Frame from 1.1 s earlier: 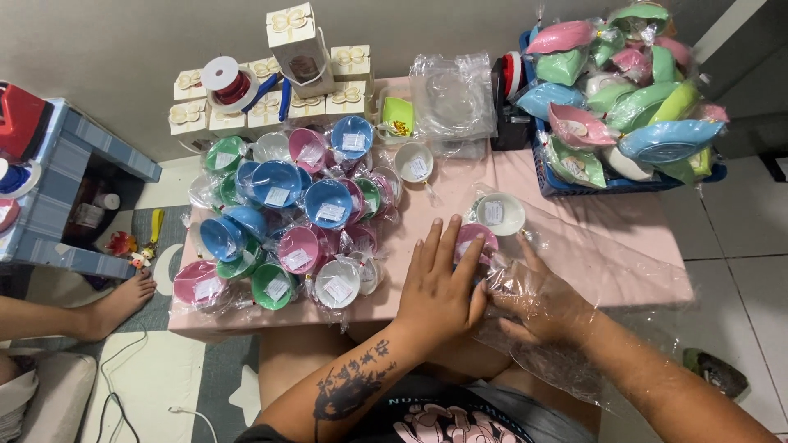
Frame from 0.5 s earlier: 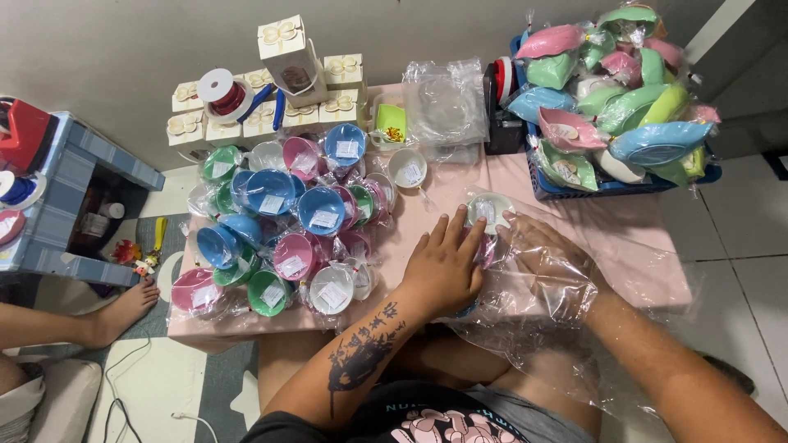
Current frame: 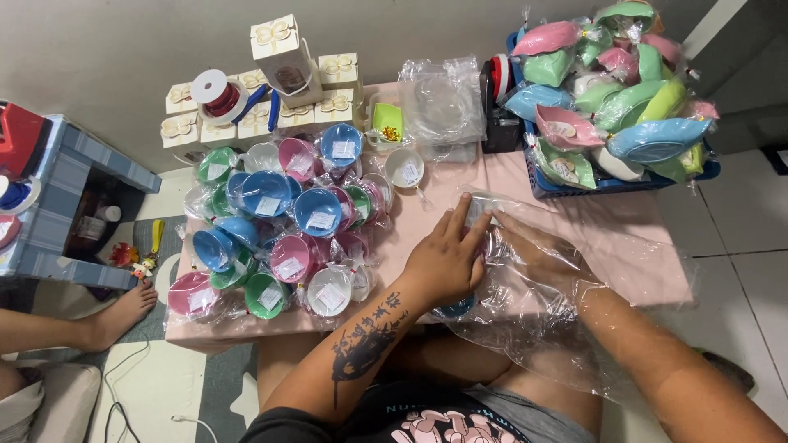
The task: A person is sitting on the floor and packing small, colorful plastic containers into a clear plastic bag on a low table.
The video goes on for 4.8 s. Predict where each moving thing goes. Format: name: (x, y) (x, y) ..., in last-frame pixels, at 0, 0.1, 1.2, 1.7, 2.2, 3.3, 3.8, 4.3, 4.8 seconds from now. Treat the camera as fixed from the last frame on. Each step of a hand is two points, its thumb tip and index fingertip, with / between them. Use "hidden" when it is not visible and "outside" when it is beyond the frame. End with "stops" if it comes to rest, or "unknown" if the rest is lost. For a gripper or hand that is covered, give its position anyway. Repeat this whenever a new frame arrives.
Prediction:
small white bowl in plastic wrap: (404, 167) (404, 167) (404, 169) (408, 169) (447, 199) (712, 331) (576, 268) (528, 238) (516, 237)
left hand: (479, 259)/(486, 213) (479, 258)/(486, 214) (422, 208)/(424, 180) (429, 209)/(430, 191) (455, 270)/(461, 231) (469, 267)/(469, 229) (473, 228)/(465, 199) (473, 230)/(467, 197) (472, 234)/(465, 199)
right hand: (519, 259)/(501, 211) (515, 260)/(494, 221) (685, 323)/(668, 308) (679, 324)/(664, 310) (715, 317)/(696, 300) (726, 334)/(734, 321) (590, 288)/(578, 266) (533, 275)/(534, 226) (532, 264)/(532, 250)

